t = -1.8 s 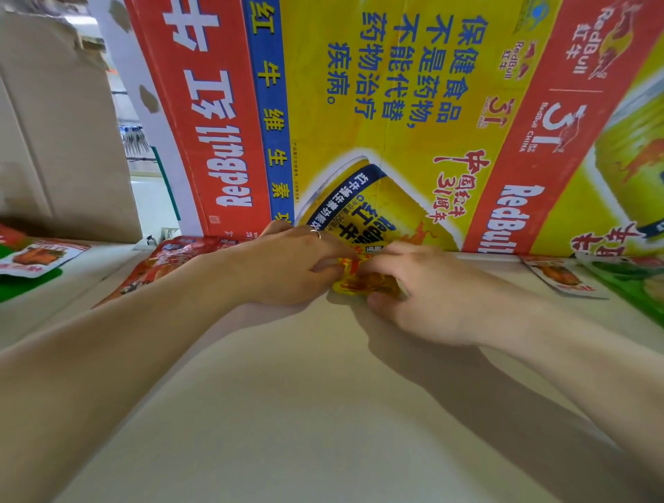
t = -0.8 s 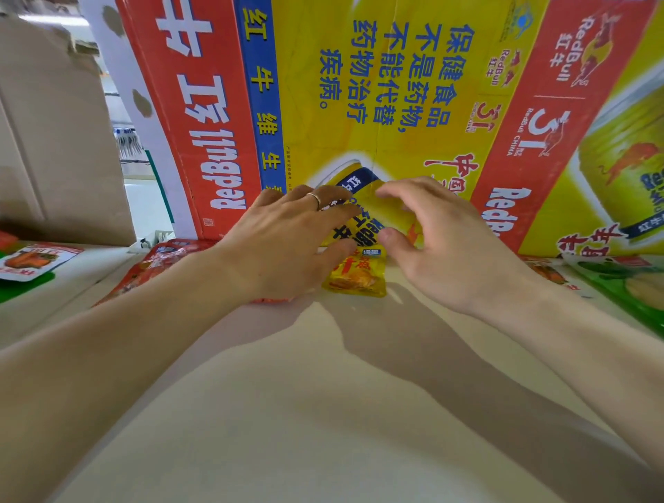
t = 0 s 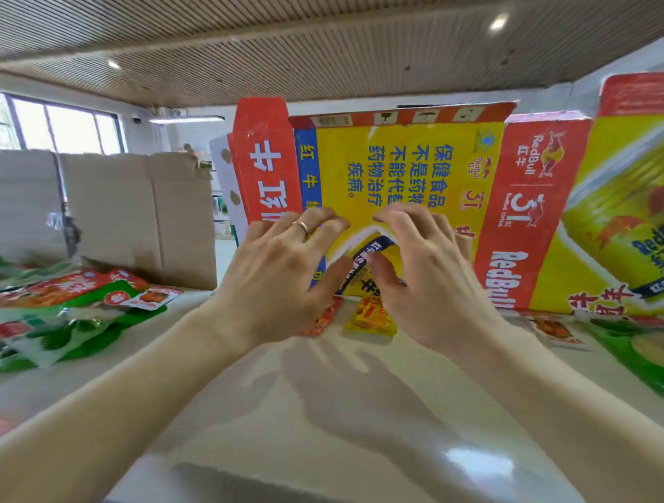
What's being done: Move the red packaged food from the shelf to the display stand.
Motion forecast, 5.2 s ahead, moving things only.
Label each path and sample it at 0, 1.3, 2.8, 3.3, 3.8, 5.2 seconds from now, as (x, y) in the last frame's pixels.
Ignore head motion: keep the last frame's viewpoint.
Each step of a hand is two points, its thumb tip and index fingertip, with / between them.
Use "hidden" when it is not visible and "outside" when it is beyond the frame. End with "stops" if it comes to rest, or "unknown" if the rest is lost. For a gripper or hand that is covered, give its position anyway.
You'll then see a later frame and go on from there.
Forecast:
left hand: (350, 254)/(345, 225) outside outside outside outside unknown
right hand: (371, 255)/(373, 218) outside outside outside outside unknown

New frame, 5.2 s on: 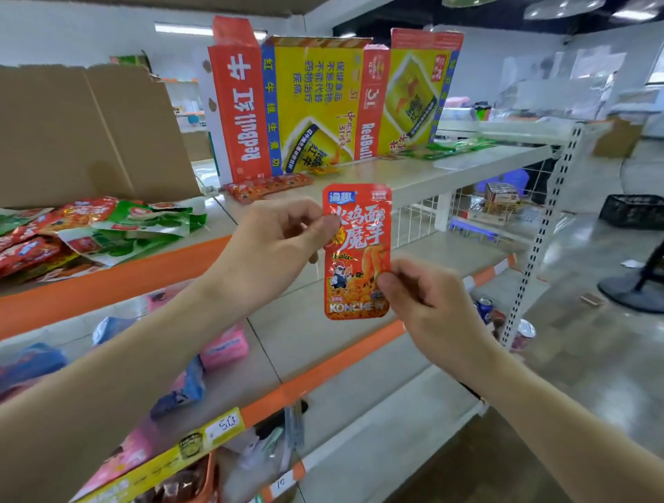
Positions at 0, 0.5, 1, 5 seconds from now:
red konjac snack packet: (357, 251) (372, 198) (308, 157) (245, 195)
left hand: (337, 218)/(335, 241) (345, 170)/(346, 188) (284, 133)/(282, 147) (259, 188)/(253, 169)
right hand: (375, 275)/(381, 296) (391, 213)/(392, 232) (320, 168)/(330, 188) (275, 184)/(258, 175)

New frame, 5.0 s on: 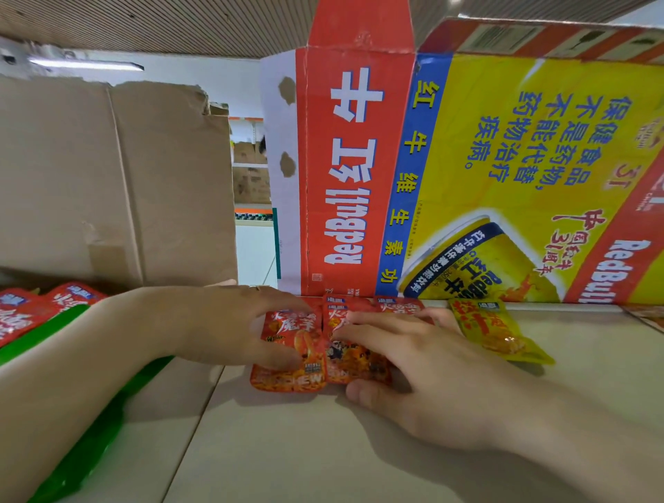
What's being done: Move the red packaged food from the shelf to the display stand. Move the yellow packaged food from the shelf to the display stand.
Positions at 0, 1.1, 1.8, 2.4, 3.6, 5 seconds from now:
left hand: (314, 354)/(329, 294) (414, 306)/(391, 250) unknown
right hand: (340, 385)/(327, 321) (409, 293)/(402, 214) outside/(272, 377) unknown

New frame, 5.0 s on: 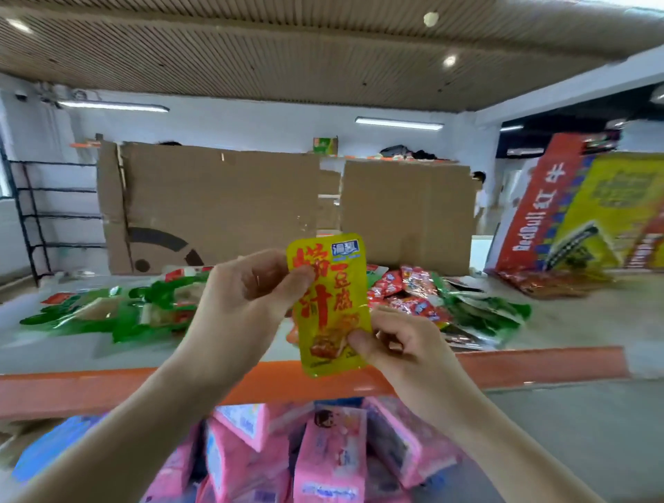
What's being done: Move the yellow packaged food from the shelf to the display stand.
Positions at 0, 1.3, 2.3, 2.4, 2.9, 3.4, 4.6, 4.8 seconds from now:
yellow tofu snack packet: (590, 279) (590, 279) (590, 279) (590, 279) (590, 279) (590, 279) (612, 281) (614, 280)
yellow tofu snack packet: (330, 304) outside outside outside outside (628, 269) (625, 278) (627, 278)
left hand: (317, 269)/(315, 285) outside outside outside (660, 216)/(651, 217) (643, 264)/(616, 262) (633, 286)/(617, 277) (631, 285)/(616, 276)
right hand: (346, 334)/(372, 368) outside outside outside outside (654, 272)/(649, 276) (635, 283)/(640, 285) (638, 282)/(642, 285)

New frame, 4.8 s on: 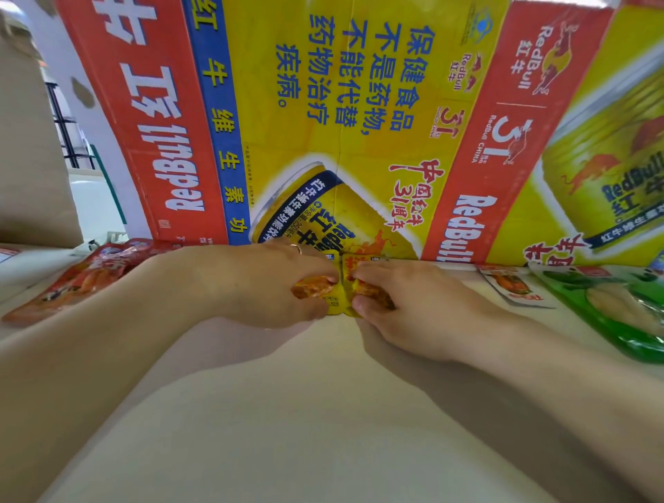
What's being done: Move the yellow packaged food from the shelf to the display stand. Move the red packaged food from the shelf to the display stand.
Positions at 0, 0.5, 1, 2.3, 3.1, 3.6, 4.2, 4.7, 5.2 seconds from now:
left hand: (332, 303)/(346, 277) (354, 273)/(355, 242) (402, 174)/(389, 115) unknown
right hand: (352, 298)/(369, 304) (353, 270)/(349, 248) (397, 196)/(411, 121) unknown

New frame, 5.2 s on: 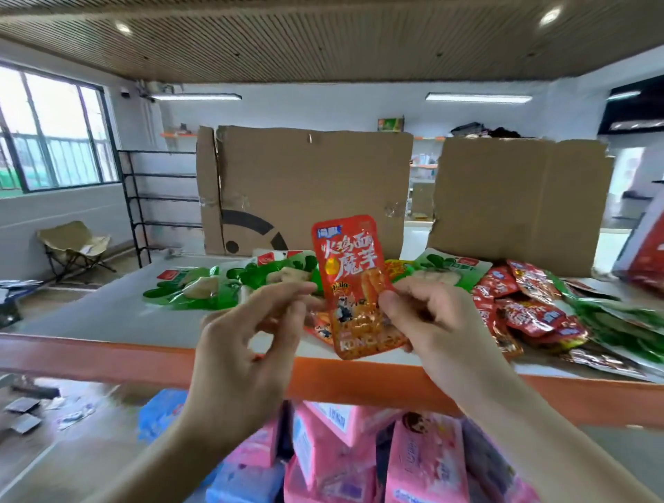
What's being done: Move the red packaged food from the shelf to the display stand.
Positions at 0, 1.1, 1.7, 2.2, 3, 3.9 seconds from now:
red konjac snack packet: (358, 287) outside outside outside outside outside
left hand: (307, 304)/(321, 292) outside unknown
right hand: (378, 293)/(377, 321) outside unknown

